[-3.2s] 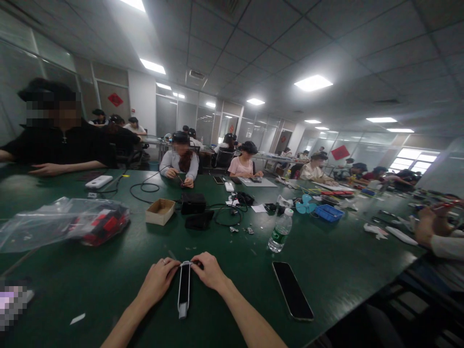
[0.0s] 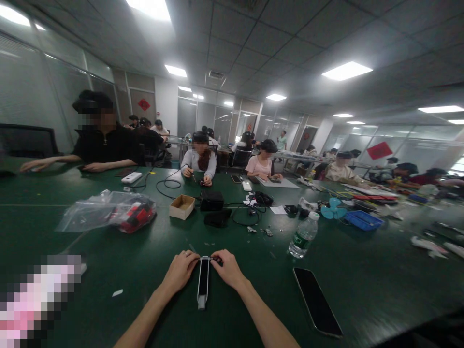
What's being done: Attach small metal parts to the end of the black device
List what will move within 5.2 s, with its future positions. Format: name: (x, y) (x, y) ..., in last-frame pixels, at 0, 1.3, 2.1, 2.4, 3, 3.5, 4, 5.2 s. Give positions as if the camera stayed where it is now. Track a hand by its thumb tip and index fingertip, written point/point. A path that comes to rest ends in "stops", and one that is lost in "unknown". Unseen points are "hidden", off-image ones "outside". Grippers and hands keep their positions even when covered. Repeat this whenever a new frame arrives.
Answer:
right hand: (212, 261)/(210, 259) (213, 261)/(211, 259) (212, 260)/(209, 258) (210, 261)/(209, 256) (266, 232)/(269, 230) (270, 233)/(273, 233) (270, 233)/(269, 235) (244, 237)/(241, 237)

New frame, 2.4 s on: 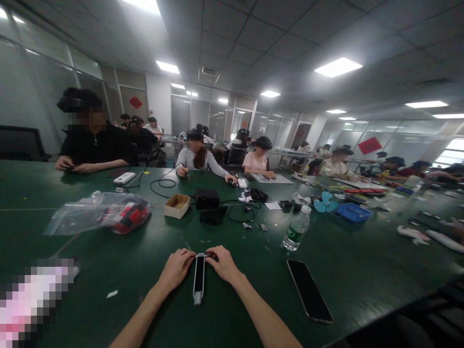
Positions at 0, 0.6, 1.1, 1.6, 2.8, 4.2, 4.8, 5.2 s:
right hand: (205, 259)/(204, 254) (261, 228)/(263, 225) (265, 229)/(268, 228) (265, 229)/(264, 230) (239, 234)/(237, 233) (209, 257)/(205, 257) stops

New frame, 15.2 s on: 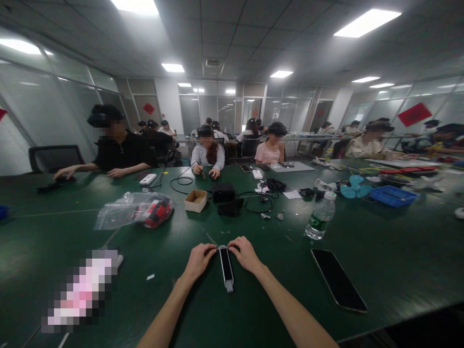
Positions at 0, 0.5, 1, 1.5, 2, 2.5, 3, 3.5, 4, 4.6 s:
left hand: (215, 249)/(219, 249) (214, 251)/(219, 249) (217, 251)/(219, 251) (218, 251)/(220, 247) (217, 252)/(220, 246) (217, 252)/(219, 245) (217, 253)/(219, 245) (216, 249)/(215, 240) (215, 249)/(216, 247) (214, 248)/(215, 246)
right hand: (230, 246)/(227, 248) (230, 246)/(227, 248) (230, 247)/(227, 249) (228, 248)/(226, 247) (250, 230)/(250, 226) (279, 216)/(278, 216) (278, 216)/(277, 215) (222, 239)/(222, 236) (215, 246)/(216, 244) (217, 244)/(217, 242)

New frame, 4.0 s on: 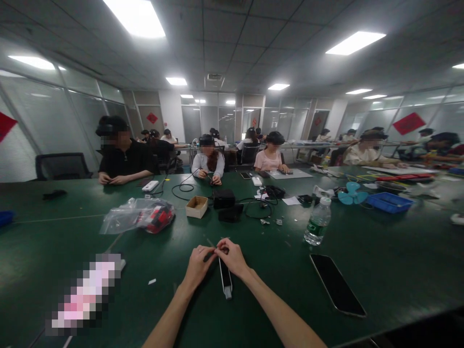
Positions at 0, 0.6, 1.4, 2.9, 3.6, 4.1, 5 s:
right hand: (216, 251)/(217, 248) (218, 248)/(218, 247) (231, 253)/(227, 253) (253, 234)/(251, 230) (273, 225)/(279, 221) (273, 224)/(274, 221) (268, 238)/(266, 241)

